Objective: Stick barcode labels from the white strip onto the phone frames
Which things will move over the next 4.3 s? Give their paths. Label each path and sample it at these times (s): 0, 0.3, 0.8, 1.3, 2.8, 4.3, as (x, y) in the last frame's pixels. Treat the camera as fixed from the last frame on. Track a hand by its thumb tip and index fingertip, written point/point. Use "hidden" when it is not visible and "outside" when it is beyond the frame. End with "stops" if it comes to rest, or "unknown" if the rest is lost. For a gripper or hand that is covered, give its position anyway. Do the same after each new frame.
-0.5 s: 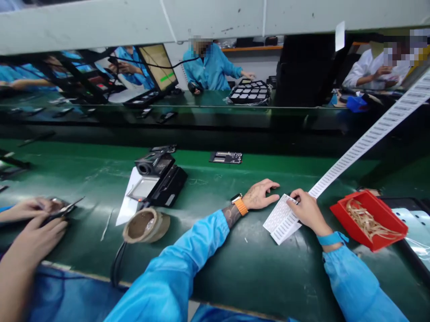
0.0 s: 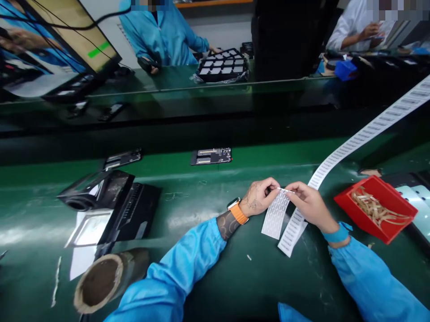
small white sticker sheet: (275, 213) (273, 212) (281, 220) (282, 243) stops
black phone frame: (212, 157) (212, 157) (212, 157) (212, 157) (212, 157) (253, 148)
left hand: (280, 190)/(279, 192) (284, 191)/(282, 193) (286, 195)/(285, 196) (292, 198)/(286, 180) (270, 179)/(268, 164) (262, 160)/(250, 146)
right hand: (285, 193)/(285, 192) (287, 193)/(288, 187) (291, 195)/(290, 196) (305, 188)/(306, 188) (367, 199)/(371, 195) (307, 195)/(306, 187)

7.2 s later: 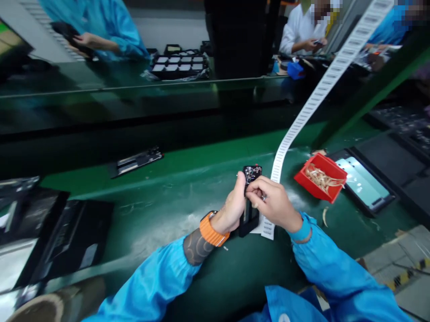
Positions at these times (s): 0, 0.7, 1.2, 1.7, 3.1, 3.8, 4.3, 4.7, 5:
long white barcode label strip: (311, 106) (311, 106) (311, 106) (291, 116) (320, 100) (291, 151) stops
black phone frame: (251, 200) (217, 191) (213, 200) (222, 208) hidden (215, 220) (170, 215) (166, 213) (172, 211)
small barcode label: hidden hidden hidden hidden (275, 183) (301, 165) (226, 223) (226, 222) (229, 221)
left hand: (242, 170)/(262, 188) (209, 154)/(246, 164) (217, 156)/(249, 171) (225, 158)/(253, 174) (253, 200)/(272, 189) (240, 166)/(254, 178) (232, 162)/(240, 170) (229, 163)/(235, 170) (227, 163)/(233, 171)
right hand: (249, 192)/(248, 197) (333, 173)/(334, 176) (272, 217)/(274, 194) (279, 218)/(274, 215) (276, 184)/(276, 185) (301, 169)/(305, 167) (226, 218)/(236, 219) stops

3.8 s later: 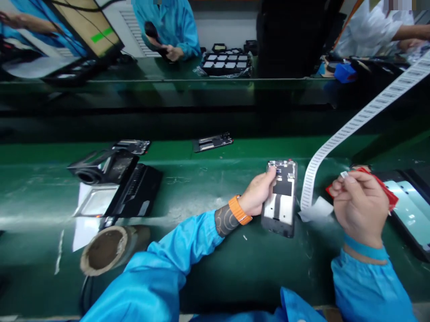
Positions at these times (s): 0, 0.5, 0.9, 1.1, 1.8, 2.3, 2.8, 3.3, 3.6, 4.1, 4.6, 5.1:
black phone frame: (280, 197) (243, 184) (238, 182) (243, 182) (268, 179) (239, 116) (227, 91) stops
black phone frame: (213, 142) (213, 142) (213, 142) (213, 142) (213, 142) (213, 142) (249, 128) (306, 175) (306, 191) (291, 196) (287, 188) (288, 191)
small barcode label: (344, 174) (256, 212) (256, 211) (258, 211) hidden hidden hidden hidden hidden hidden hidden hidden
left hand: (275, 163)/(286, 178) (267, 158)/(274, 166) (263, 159)/(270, 166) (261, 158)/(268, 166) (255, 167)/(254, 166) unknown
right hand: (343, 178)/(348, 177) (257, 208)/(265, 211) (258, 208)/(266, 211) (258, 207)/(266, 211) (311, 182)/(303, 177) unknown

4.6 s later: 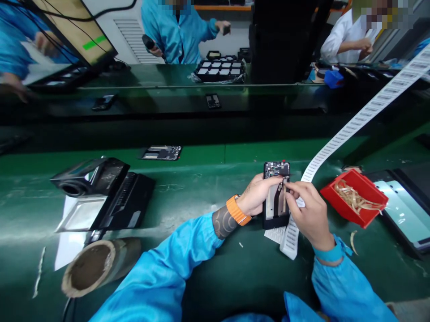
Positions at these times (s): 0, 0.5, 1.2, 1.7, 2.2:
black phone frame: (276, 195) (274, 201) (296, 202) (317, 211) (307, 199)
left hand: (287, 180)/(286, 180) (268, 157)/(289, 182) (273, 165)/(288, 189) (278, 167)/(288, 190) (258, 155)/(285, 173)
right hand: (290, 193)/(283, 186) (289, 198)/(289, 204) (279, 197)/(274, 199) (281, 197)/(278, 202) unknown

